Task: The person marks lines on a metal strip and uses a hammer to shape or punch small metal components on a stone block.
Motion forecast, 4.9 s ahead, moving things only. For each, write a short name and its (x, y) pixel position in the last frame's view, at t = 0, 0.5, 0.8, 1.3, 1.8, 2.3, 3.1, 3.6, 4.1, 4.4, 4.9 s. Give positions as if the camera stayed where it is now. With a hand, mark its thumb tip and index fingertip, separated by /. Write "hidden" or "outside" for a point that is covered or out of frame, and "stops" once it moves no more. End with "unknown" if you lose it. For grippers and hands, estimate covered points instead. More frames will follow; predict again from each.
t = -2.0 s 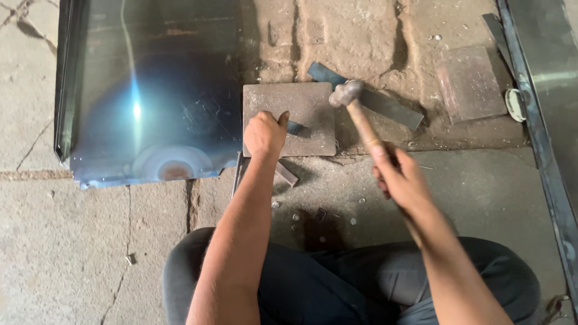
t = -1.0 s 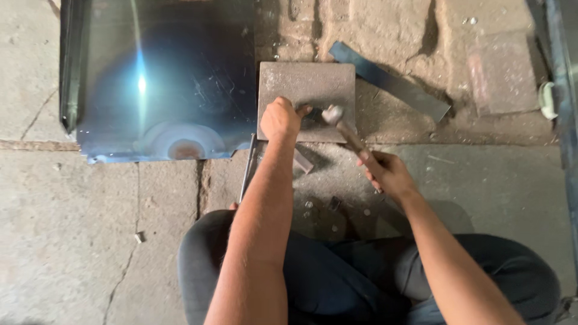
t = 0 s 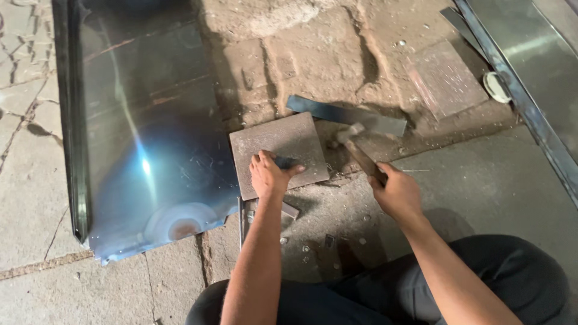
wooden-handled ball-peen hammer: (370, 167) (360, 177) (371, 180) (352, 180) stops
small rectangular dark metal piece: (285, 162) (286, 160) (310, 179) (314, 215) stops
thin metal pin: (415, 171) (415, 171) (415, 171) (415, 171) (405, 172) (400, 174) (350, 188) (312, 200) (317, 201) (319, 197) (323, 191)
left hand: (302, 170)/(269, 157) (299, 164)/(271, 148) (308, 176)/(299, 164) (322, 200)/(316, 185) (329, 206)/(329, 203) (337, 194)/(317, 166) (289, 175)/(259, 150) (295, 198)/(272, 171) (296, 203)/(271, 173) (316, 218)/(299, 211) (328, 223)/(324, 215)
right hand: (367, 177)/(376, 163) (352, 177)/(357, 162) (344, 206)/(343, 180) (404, 175)/(409, 167) (408, 171)/(416, 165) (401, 173)/(404, 164) (397, 160)/(397, 157) (322, 200)/(320, 195) (322, 200)/(323, 195) (321, 195)/(320, 188) (327, 191)/(325, 184)

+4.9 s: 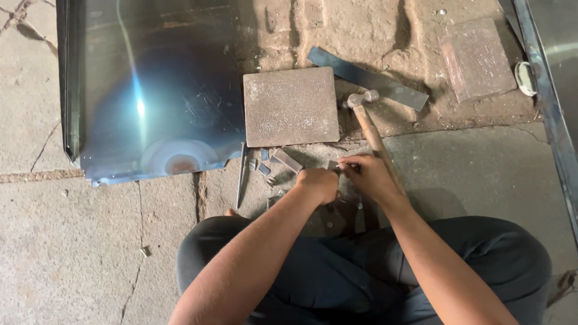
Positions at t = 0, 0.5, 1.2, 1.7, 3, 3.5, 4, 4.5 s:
thin metal pin: (340, 163) (338, 165) (332, 166) (336, 168) (331, 178) (327, 173) (334, 166) (334, 170)
left hand: (332, 198)/(328, 189) (329, 215)/(321, 207) (330, 223)/(316, 212) (329, 225)/(314, 202) (328, 227)/(316, 209) (330, 227)/(315, 216) (329, 227)/(312, 214) (327, 226)/(312, 212)
right hand: (340, 165)/(338, 157) (340, 169)/(337, 161) (337, 172)/(332, 165) (340, 171)/(336, 164) (334, 180)/(329, 175) (330, 177)/(326, 170) (336, 170)/(332, 163) (334, 174)/(331, 169)

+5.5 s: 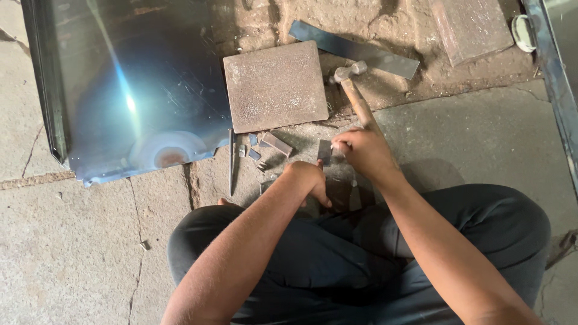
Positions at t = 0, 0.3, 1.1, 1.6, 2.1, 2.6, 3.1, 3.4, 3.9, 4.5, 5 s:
wooden-handled ball-peen hammer: (370, 125) (370, 125) (370, 125) (370, 125) (370, 125) (370, 125) (370, 125) (370, 125) (370, 125) (367, 119) (354, 101)
thin metal pin: (333, 145) (329, 149) (319, 125) (324, 106) (322, 102) (326, 101) (327, 100) (330, 102) (330, 96) (310, 78) (310, 78)
left hand: (328, 207)/(313, 155) (323, 212)/(312, 184) (305, 129)/(271, 81) (309, 148)/(296, 97) (312, 157)/(297, 100) (312, 157)/(297, 100) (311, 156)/(298, 98) (312, 155)/(299, 98) (313, 152)/(299, 97) (314, 147)/(291, 91) (313, 135)/(284, 86)
right hand: (333, 147)/(330, 141) (329, 151)/(326, 144) (331, 130)/(335, 125) (328, 112)/(322, 100) (325, 101)/(323, 96) (327, 103)/(323, 97) (328, 99)/(329, 99) (332, 101)/(333, 102) (329, 98)/(329, 90) (369, 137)/(391, 109) (370, 132)/(369, 136)

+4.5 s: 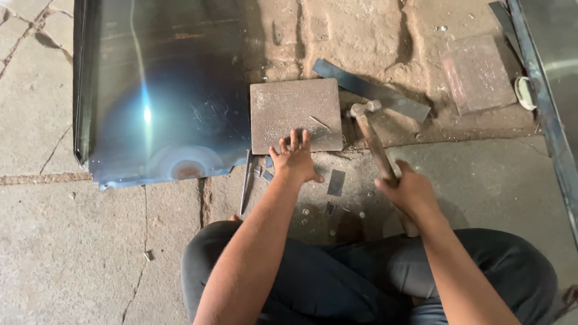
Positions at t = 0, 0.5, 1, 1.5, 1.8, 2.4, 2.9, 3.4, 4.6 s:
wooden-handled ball-peen hammer: (383, 164) (379, 145) (375, 151) (369, 148) (368, 148) (368, 148) (367, 139) (364, 144) (363, 148)
right hand: (377, 180)/(398, 156) (379, 176)/(377, 179) (386, 167)/(395, 187) (375, 158)/(383, 184) (372, 158)/(385, 181) (374, 157)/(382, 182) (375, 154)/(383, 177) (371, 155)/(380, 180) (369, 158)/(382, 181)

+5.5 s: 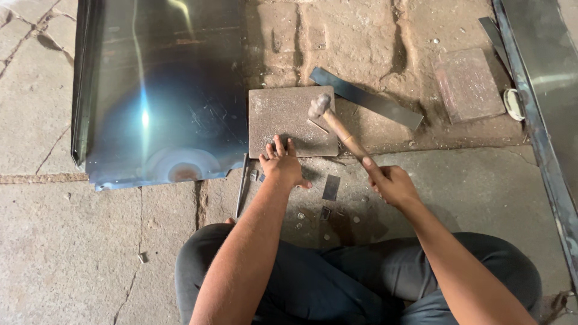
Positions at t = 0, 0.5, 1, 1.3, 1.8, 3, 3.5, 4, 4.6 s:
wooden-handled ball-peen hammer: (358, 152) (359, 155) (357, 156) (367, 151) (368, 150) (376, 149) (376, 151) (378, 150) (373, 145)
right hand: (368, 161)/(375, 189) (366, 163)/(374, 191) (365, 167)/(378, 191) (379, 164)/(386, 190) (380, 162)/(386, 189) (388, 164)/(394, 189) (385, 165)/(394, 189) (386, 163)/(394, 188) (384, 158)/(390, 186)

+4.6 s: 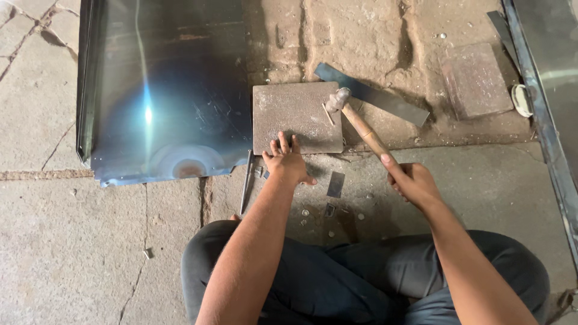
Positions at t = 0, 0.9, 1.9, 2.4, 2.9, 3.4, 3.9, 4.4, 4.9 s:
wooden-handled ball-peen hammer: (376, 144) (365, 144) (359, 138) (416, 160) (421, 182) (421, 182) (421, 182) (421, 182) (400, 152)
thin metal pin: (328, 114) (328, 114) (328, 114) (328, 114) (302, 125) (304, 126) (309, 122) (314, 124) (314, 124)
right hand: (387, 157)/(392, 185) (373, 153)/(380, 183) (366, 146)/(372, 174) (415, 175)/(436, 190) (318, 137)/(323, 131) (319, 127)/(325, 127) (320, 126)/(324, 127) (352, 133)/(358, 132) (399, 161)/(410, 173)

